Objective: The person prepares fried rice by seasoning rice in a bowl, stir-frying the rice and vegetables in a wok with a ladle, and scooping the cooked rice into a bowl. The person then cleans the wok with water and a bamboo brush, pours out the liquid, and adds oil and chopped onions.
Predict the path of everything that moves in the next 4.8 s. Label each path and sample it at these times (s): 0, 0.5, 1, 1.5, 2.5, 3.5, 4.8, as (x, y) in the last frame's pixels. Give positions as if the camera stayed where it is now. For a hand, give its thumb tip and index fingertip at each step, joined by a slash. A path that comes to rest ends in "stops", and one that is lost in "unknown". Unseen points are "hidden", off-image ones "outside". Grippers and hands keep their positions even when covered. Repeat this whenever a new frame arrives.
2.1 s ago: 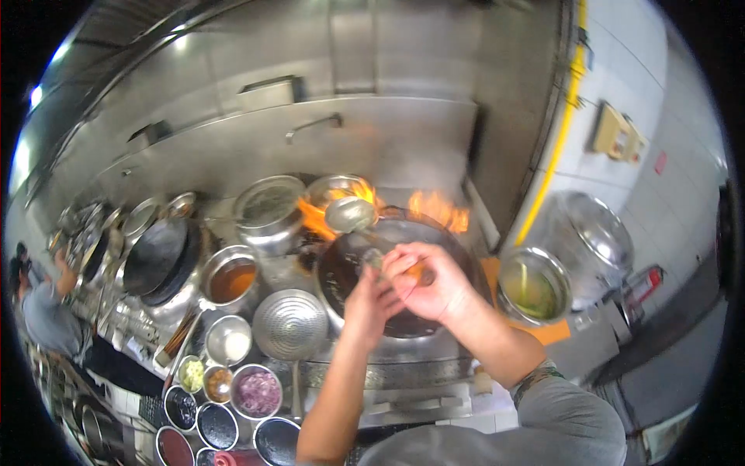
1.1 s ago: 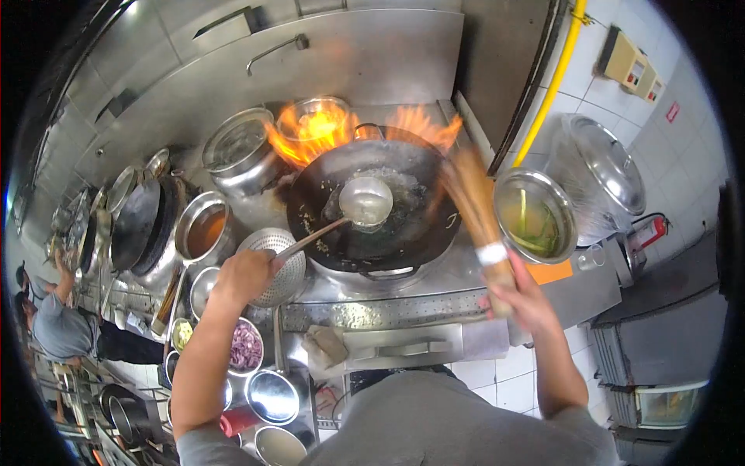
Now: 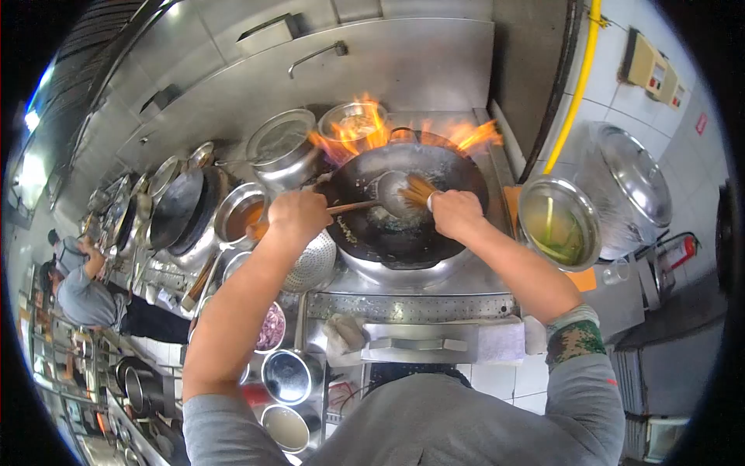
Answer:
steel ladle with wooden handle: (363, 205) (375, 203) (361, 210) (361, 231) (349, 189) (340, 168) (530, 218)
bamboo wok brush: (425, 196) (437, 194) (474, 163) (458, 165) (463, 160) (451, 192) (490, 210)
left hand: (332, 222)/(313, 214) (337, 222)/(319, 216) (293, 241)/(287, 239) (277, 299)/(274, 289) (288, 276)/(280, 270) (293, 257)/(284, 254) (560, 273)/(539, 268)
right hand: (441, 217)/(440, 211) (453, 214)/(450, 210) (489, 182)/(484, 171) (473, 179)/(470, 168) (485, 179)/(476, 171) (467, 213)/(461, 191) (521, 203)/(518, 191)

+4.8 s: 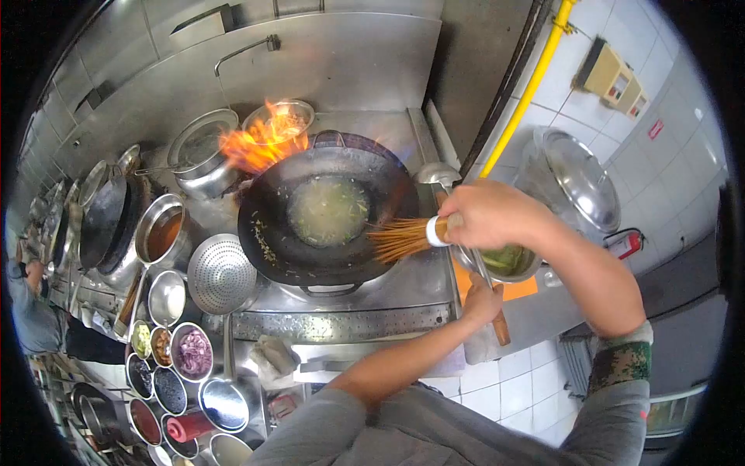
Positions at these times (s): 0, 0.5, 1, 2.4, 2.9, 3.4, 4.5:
bamboo wok brush: (419, 235) (355, 187) (362, 187) (309, 216) (301, 208) (336, 213) (311, 215)
perforated steel skimmer: (222, 276) (222, 276) (222, 276) (224, 281) (179, 263) (268, 186) (222, 286)
left hand: (499, 285)/(475, 279) (362, 297)/(347, 279) (346, 297)/(332, 294) (235, 344)/(234, 344) (227, 366)/(218, 353) (255, 301)/(233, 268) (232, 356)/(230, 352)
right hand: (457, 224)/(453, 208) (391, 193)/(391, 189) (392, 186)/(383, 175) (324, 234)/(324, 224) (333, 235)/(332, 213) (364, 251)/(364, 226) (334, 238)/(335, 229)

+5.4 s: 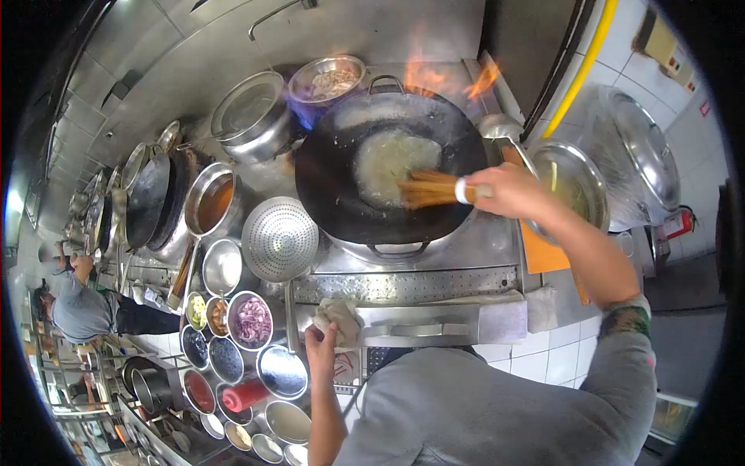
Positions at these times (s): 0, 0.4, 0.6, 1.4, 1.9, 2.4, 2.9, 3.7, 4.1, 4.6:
bamboo wok brush: (443, 189) (423, 193) (401, 201) (405, 140) (360, 156) (374, 167) (523, 152) (490, 277) (500, 268) (501, 264)
large black wok: (391, 169) (391, 169) (391, 169) (388, 165) (389, 164) (391, 164) (358, 159) (234, 91) (249, 54) (295, 100)
grey-beige cloth: (338, 319) (336, 323) (331, 329) (389, 265) (387, 266) (390, 262) (330, 263) (215, 128) (240, 78) (272, 154)
left hand: (332, 326)/(325, 324) (337, 329)/(330, 322) (313, 326)/(329, 314) (381, 244)/(389, 242) (375, 237)/(391, 241) (388, 246)/(396, 241) (319, 243)/(334, 237) (226, 117)/(223, 119) (254, 78)/(233, 86) (253, 131)/(265, 131)
right hand: (487, 206)/(476, 184) (458, 215)/(449, 192) (439, 223)/(429, 200) (429, 150)/(425, 132) (398, 169)/(391, 151) (407, 170)/(403, 162) (580, 239)/(584, 192) (504, 326)/(516, 309) (507, 319)/(524, 298) (581, 277)/(598, 252)

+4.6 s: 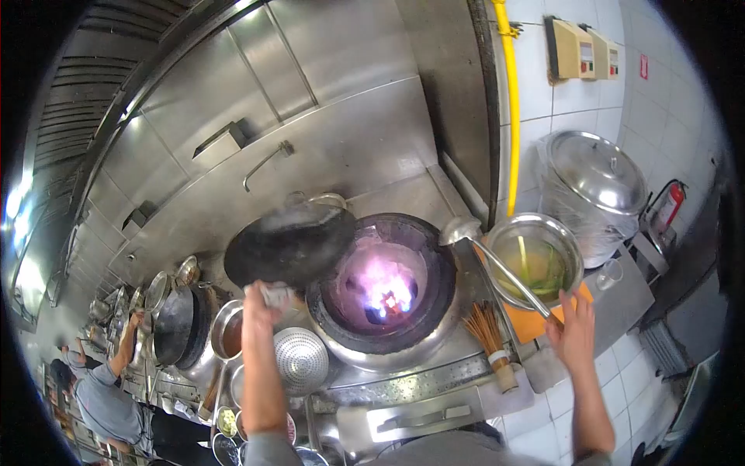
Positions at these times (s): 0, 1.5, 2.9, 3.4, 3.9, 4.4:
steel ladle with wooden handle: (503, 268) (253, 267) (480, 269) (511, 262) (445, 296) (445, 296)
bamboo wok brush: (491, 345) (491, 345) (491, 345) (491, 345) (505, 322) (359, 292)
large black wok: (290, 246) (377, 290) stops
grey-beige cloth: (276, 296) (354, 418) (341, 426) stops
left hand: (259, 279)/(268, 278) (360, 417)/(351, 415) (360, 427)/(323, 425) (365, 403)/(335, 387) (353, 414)/(331, 398) (316, 451)/(297, 439)
right hand: (552, 331)/(560, 303) (254, 278)/(255, 278) (578, 309)/(562, 284) (569, 317)/(566, 293) (522, 373)/(520, 346) (376, 300)/(378, 287)

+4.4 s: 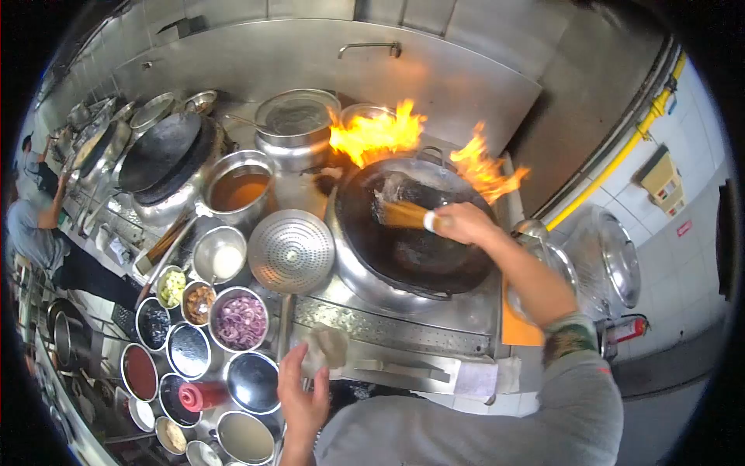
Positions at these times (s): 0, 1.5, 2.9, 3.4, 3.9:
bamboo wok brush: (416, 217) (439, 208) (501, 235) (544, 196) (604, 276)
large black wok: (417, 226) (417, 226) (416, 224) (410, 222) (422, 170)
left hand: (319, 374)/(301, 352) (291, 389)/(283, 376) (449, 318)/(443, 302) (451, 306)/(435, 304) (453, 195)/(418, 192)
right hand: (444, 234)/(446, 224) (464, 225)/(461, 223) (518, 246)/(513, 233) (549, 227)/(549, 216) (604, 328)/(612, 306)

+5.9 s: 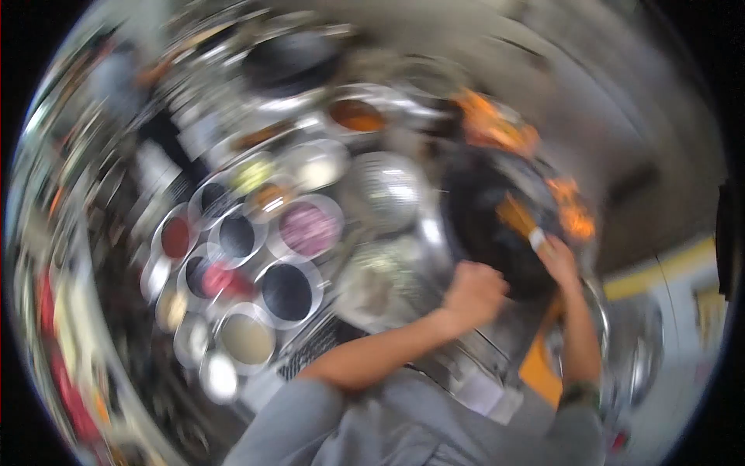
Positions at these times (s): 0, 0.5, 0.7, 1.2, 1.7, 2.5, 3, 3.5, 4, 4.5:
steel ladle with wooden handle: (593, 342) (593, 342) (593, 342) (593, 342) (593, 339) (442, 145) (388, 138) (399, 139) (537, 228) (598, 322)
bamboo wok brush: (525, 225) (572, 221) (501, 239) (552, 332) (507, 360) stops
left hand: (502, 300)/(495, 293) (501, 309)/(505, 291) (499, 310)/(505, 291) (504, 298)/(503, 287) (522, 313)/(516, 306) (404, 338)/(404, 342) (407, 334)/(408, 338) (401, 339)/(401, 340) (457, 336)/(458, 317) (523, 310)/(519, 302)
right hand: (541, 249)/(547, 241) (557, 253)/(564, 248) (530, 265)/(534, 255) (543, 370)/(554, 360) (573, 391)/(585, 382) (467, 218)/(464, 197) (393, 183)/(395, 173) (419, 181)/(408, 171) (537, 299)/(538, 279) (578, 391)/(594, 369)

